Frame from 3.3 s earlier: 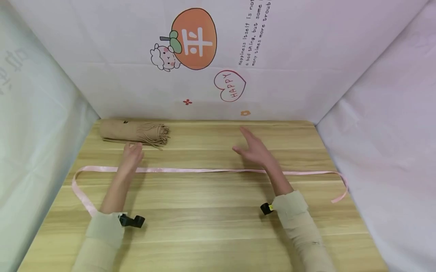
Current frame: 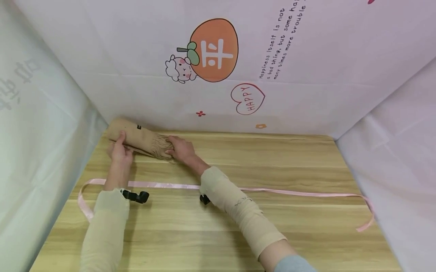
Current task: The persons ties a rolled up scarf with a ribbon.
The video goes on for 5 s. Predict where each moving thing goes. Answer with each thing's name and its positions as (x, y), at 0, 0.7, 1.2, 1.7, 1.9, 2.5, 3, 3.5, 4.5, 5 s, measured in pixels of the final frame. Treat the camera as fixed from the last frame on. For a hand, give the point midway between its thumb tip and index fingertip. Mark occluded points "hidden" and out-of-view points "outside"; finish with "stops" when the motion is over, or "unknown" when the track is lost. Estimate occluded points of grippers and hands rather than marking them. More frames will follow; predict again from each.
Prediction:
rolled tan fringed scarf: (140, 139) (145, 130) (152, 130) (164, 134) (170, 138) (198, 156) (220, 173) (232, 185) (233, 189) (232, 190)
long pink ribbon: (198, 187) (198, 187) (198, 187) (198, 187) (198, 187) (198, 187) (198, 187) (198, 187) (266, 194) (258, 196)
left hand: (125, 131) (133, 119) (138, 112) (153, 114) (159, 115) (189, 126) (215, 140) (231, 154) (227, 168) (216, 187)
right hand: (170, 145) (160, 130) (161, 131) (171, 137) (177, 142) (201, 158) (221, 172) (235, 182) (256, 188) (254, 185)

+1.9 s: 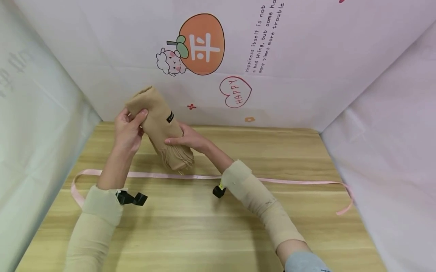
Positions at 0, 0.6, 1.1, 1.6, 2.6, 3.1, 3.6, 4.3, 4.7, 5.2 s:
rolled tan fringed scarf: (161, 128) (187, 145) (209, 162) (221, 174) (222, 179) stops
long pink ribbon: (206, 177) (206, 177) (206, 177) (206, 177) (253, 172) (244, 177) (251, 182) (252, 177) (257, 175) (257, 172)
left hand: (150, 106) (179, 117) (205, 131) (221, 145) (217, 159) (206, 177) (203, 182) (199, 178) (208, 171) (210, 166)
right hand: (168, 132) (191, 148) (210, 161) (223, 171) (244, 177) (242, 175) (245, 180) (245, 176) (243, 171) (239, 168)

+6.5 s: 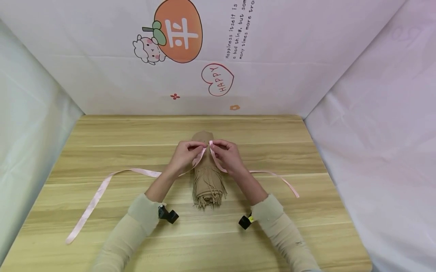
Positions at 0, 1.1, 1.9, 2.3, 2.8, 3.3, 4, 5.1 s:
left hand: (210, 147) (213, 149) (213, 151) (213, 152) (205, 148) (195, 148) (178, 147) (128, 152)
right hand: (214, 144) (215, 143) (216, 150) (215, 150) (221, 147) (233, 138) (255, 143) (305, 142)

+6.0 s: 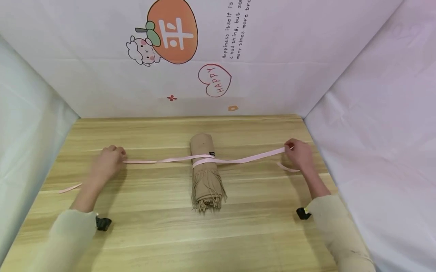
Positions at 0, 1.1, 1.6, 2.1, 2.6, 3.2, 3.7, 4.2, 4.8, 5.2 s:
right hand: (289, 147) (230, 149) (235, 147) (234, 145) (228, 145) (221, 143) (217, 140) (214, 140) stops

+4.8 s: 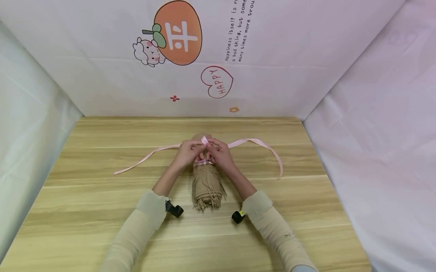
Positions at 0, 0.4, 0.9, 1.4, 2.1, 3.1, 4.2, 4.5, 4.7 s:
right hand: (209, 142) (212, 141) (214, 140) (220, 140) (216, 141) (227, 137) (213, 150) stops

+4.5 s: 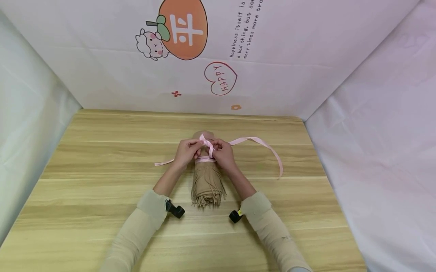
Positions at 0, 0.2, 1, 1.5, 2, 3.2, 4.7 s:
right hand: (212, 148) (212, 146) (221, 135) (221, 138) (228, 133) (233, 133) (231, 131)

